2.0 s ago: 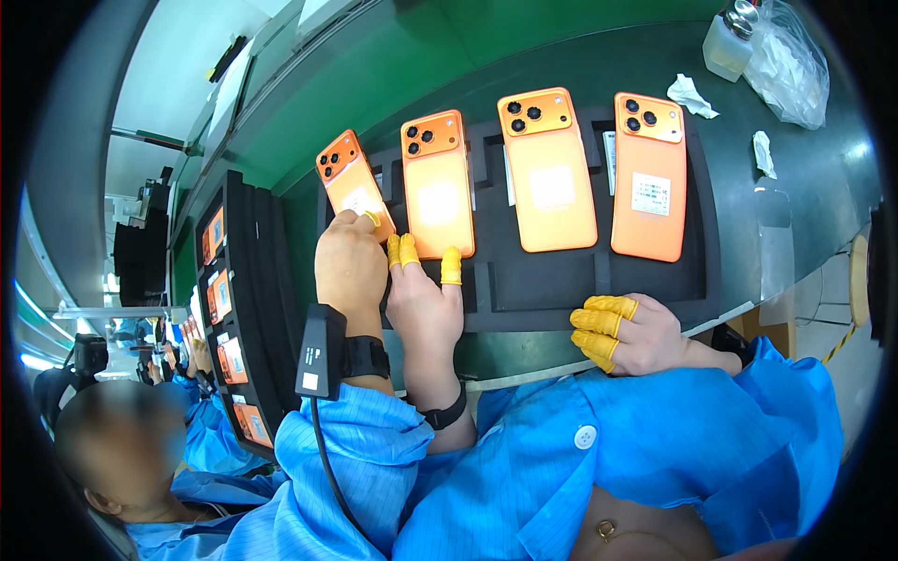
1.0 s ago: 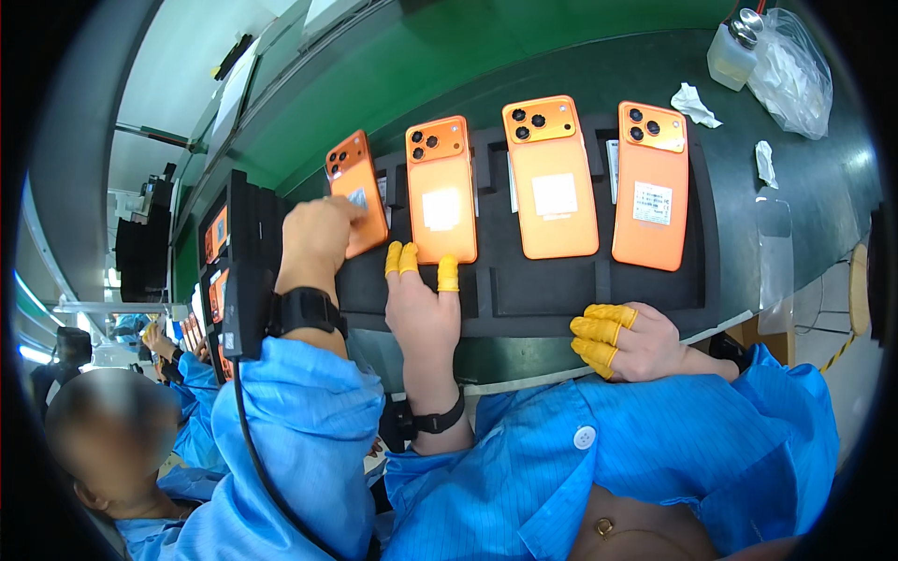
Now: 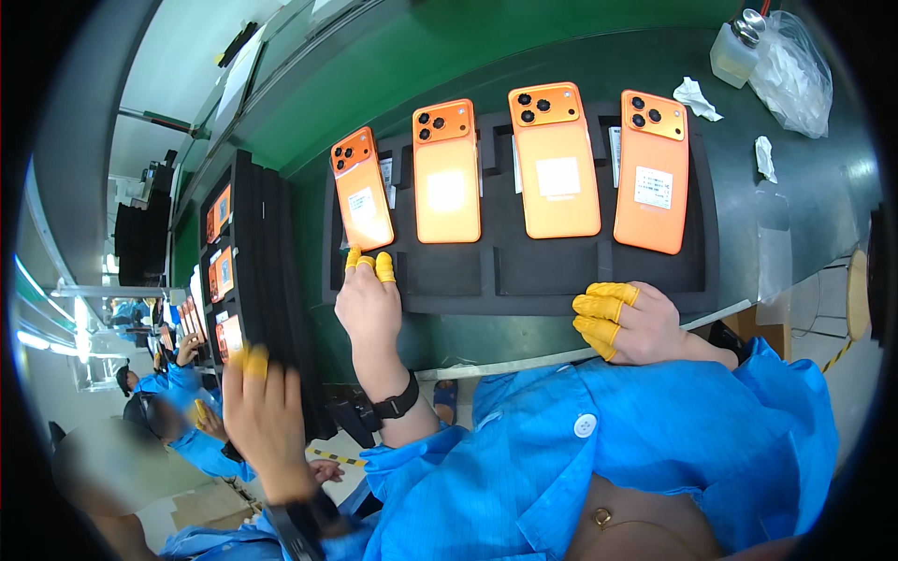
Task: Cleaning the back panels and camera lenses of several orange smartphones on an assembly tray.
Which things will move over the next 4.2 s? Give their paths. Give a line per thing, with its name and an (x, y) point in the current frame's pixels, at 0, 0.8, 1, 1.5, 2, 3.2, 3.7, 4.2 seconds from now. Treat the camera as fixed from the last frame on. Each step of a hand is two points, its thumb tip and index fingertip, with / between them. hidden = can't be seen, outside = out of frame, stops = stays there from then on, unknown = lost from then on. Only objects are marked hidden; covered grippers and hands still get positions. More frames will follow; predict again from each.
clear protective film: hidden (329, 386) (329, 386) (329, 386) (458, 442) (770, 235) (778, 238) (778, 238)
left hand: (376, 278)/(368, 277) (349, 362)/(330, 360) (339, 331)/(314, 327) (312, 366)/(305, 353) (480, 486)/(482, 470) (371, 291)/(367, 277) (342, 278)/(321, 280) (372, 322)/(348, 301)
right hand: (592, 334)/(580, 322) (548, 332)/(528, 314) (475, 367)/(451, 347) (496, 380)/(476, 358) (488, 428)/(466, 353) (766, 216)/(807, 183) (579, 290)/(574, 234) (556, 310)/(545, 262)

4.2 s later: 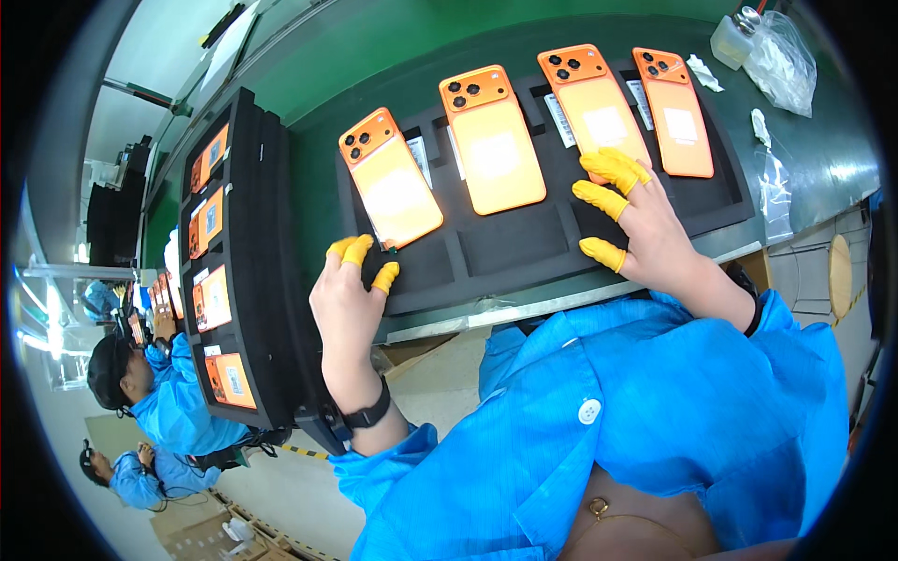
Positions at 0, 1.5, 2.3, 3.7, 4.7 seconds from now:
white cleaning wipe: (761, 128) (761, 128) (761, 128) (761, 128) (708, 72)
clear protective film: (391, 182) (395, 184) (376, 140) (774, 184) (777, 175)
left hand: (383, 269)/(357, 244) (421, 229)/(364, 202) (434, 219)/(360, 200) (581, 237)/(572, 190) (592, 240)/(585, 215)
right hand: (591, 244)/(584, 191) (416, 203)/(418, 189) (377, 136)/(368, 129) (777, 257)/(768, 218) (711, 64)/(702, 50)

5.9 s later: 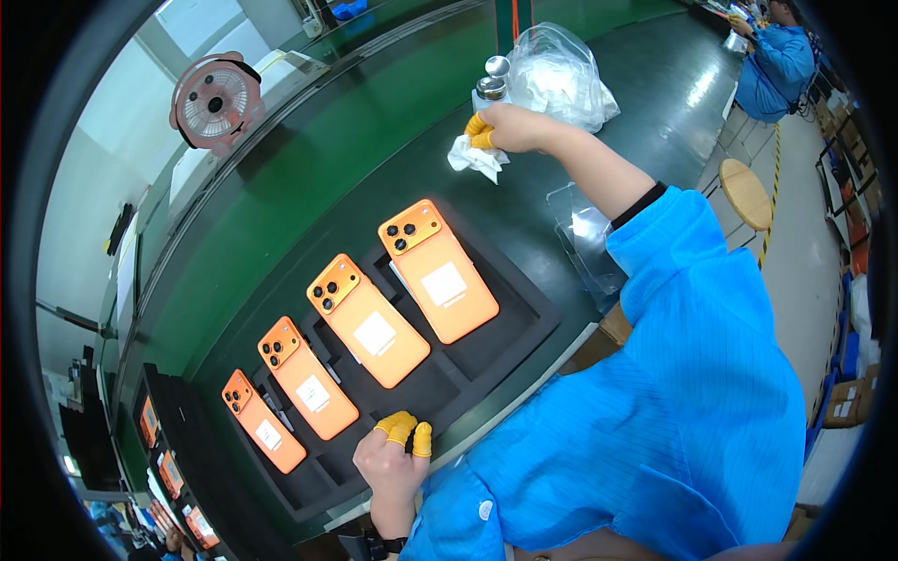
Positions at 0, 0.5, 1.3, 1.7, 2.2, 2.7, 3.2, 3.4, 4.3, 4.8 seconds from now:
white cleaning wipe: (473, 156) (462, 155) (386, 302) (375, 313) (401, 338) (399, 347) (455, 193) (491, 195) (396, 411) (416, 372)
left hand: (424, 425)/(408, 420) (401, 424)/(384, 426) (358, 333)/(345, 309) (332, 339)/(323, 316) (394, 349)/(391, 330) (393, 351)/(376, 330) (402, 372)/(382, 350) (303, 422)/(286, 415) (252, 537)/(267, 401) (275, 494)/(322, 386)
right hand: (477, 143)/(472, 138) (474, 132)/(472, 132) (383, 277)/(362, 266) (387, 288)/(374, 274) (387, 326)/(370, 312) (388, 352)/(373, 335) (449, 192)/(440, 180) (481, 178)/(470, 172) (370, 413)/(342, 393) (407, 374)/(379, 337)

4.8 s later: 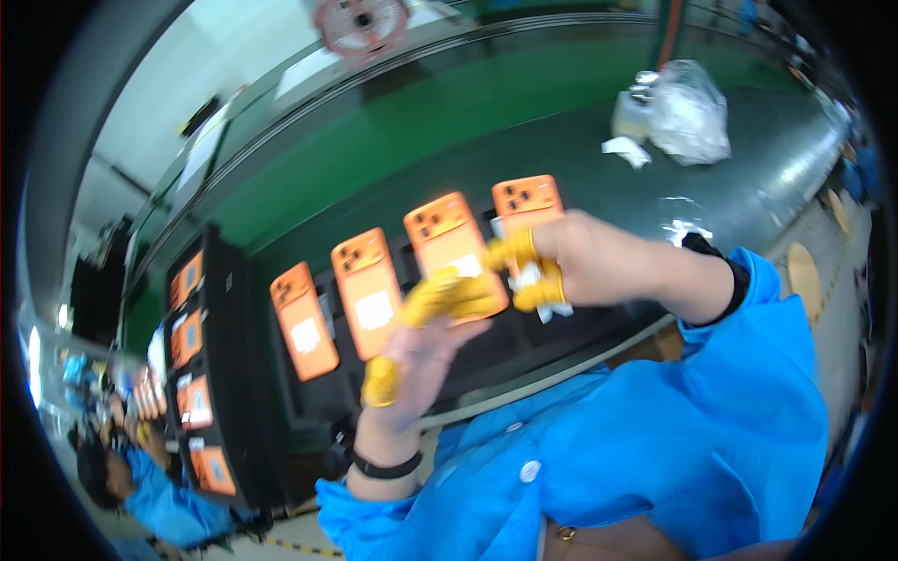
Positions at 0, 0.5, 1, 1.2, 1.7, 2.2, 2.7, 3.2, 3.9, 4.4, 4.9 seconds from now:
white cleaning wipe: (542, 290) (654, 85) (639, 94) (652, 92) (645, 87) (644, 94) (600, 101) (500, 221) (513, 206) stops
left hand: (359, 366)/(450, 274) (527, 380)/(513, 350) (502, 311)/(482, 292) (469, 227)/(456, 213) (523, 290)/(513, 264) (530, 325)/(496, 247) (536, 324)/(500, 246) (542, 329)/(510, 254) stops
right hand: (528, 292)/(513, 251) (653, 81)/(653, 72) (644, 97)/(639, 87) (651, 94)/(646, 84) (642, 88)/(642, 80) (645, 99)/(643, 90) (600, 108)/(592, 96) (525, 232)/(521, 228) (535, 212)/(536, 208) (538, 213)/(537, 214) (544, 213)/(541, 214)

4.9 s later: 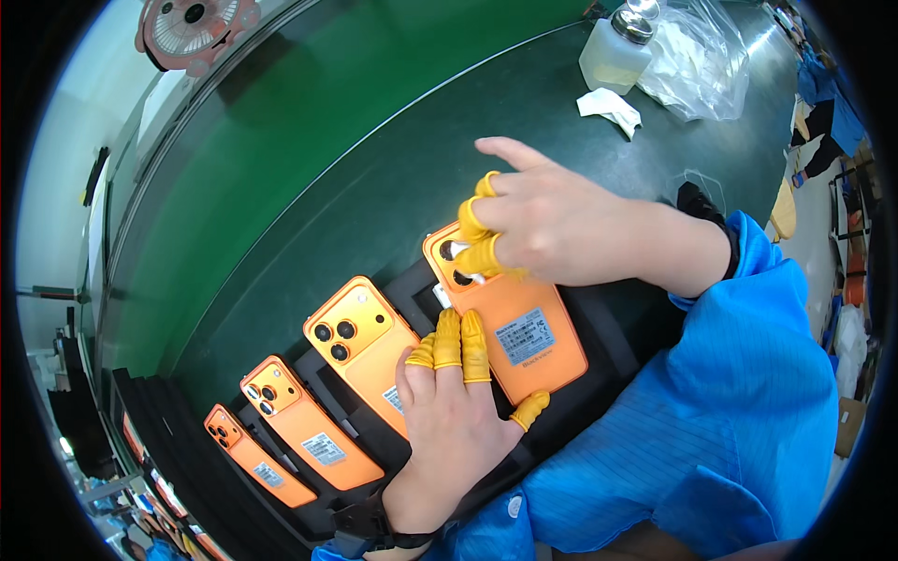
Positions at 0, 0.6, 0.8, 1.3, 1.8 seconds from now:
white cleaning wipe: (464, 261) (481, 245) (449, 232) (437, 246) (464, 241)
right hand: (511, 254)/(506, 254) (518, 245)/(502, 244) (503, 243)/(490, 239) (486, 245)/(458, 237) (500, 236)/(481, 232)

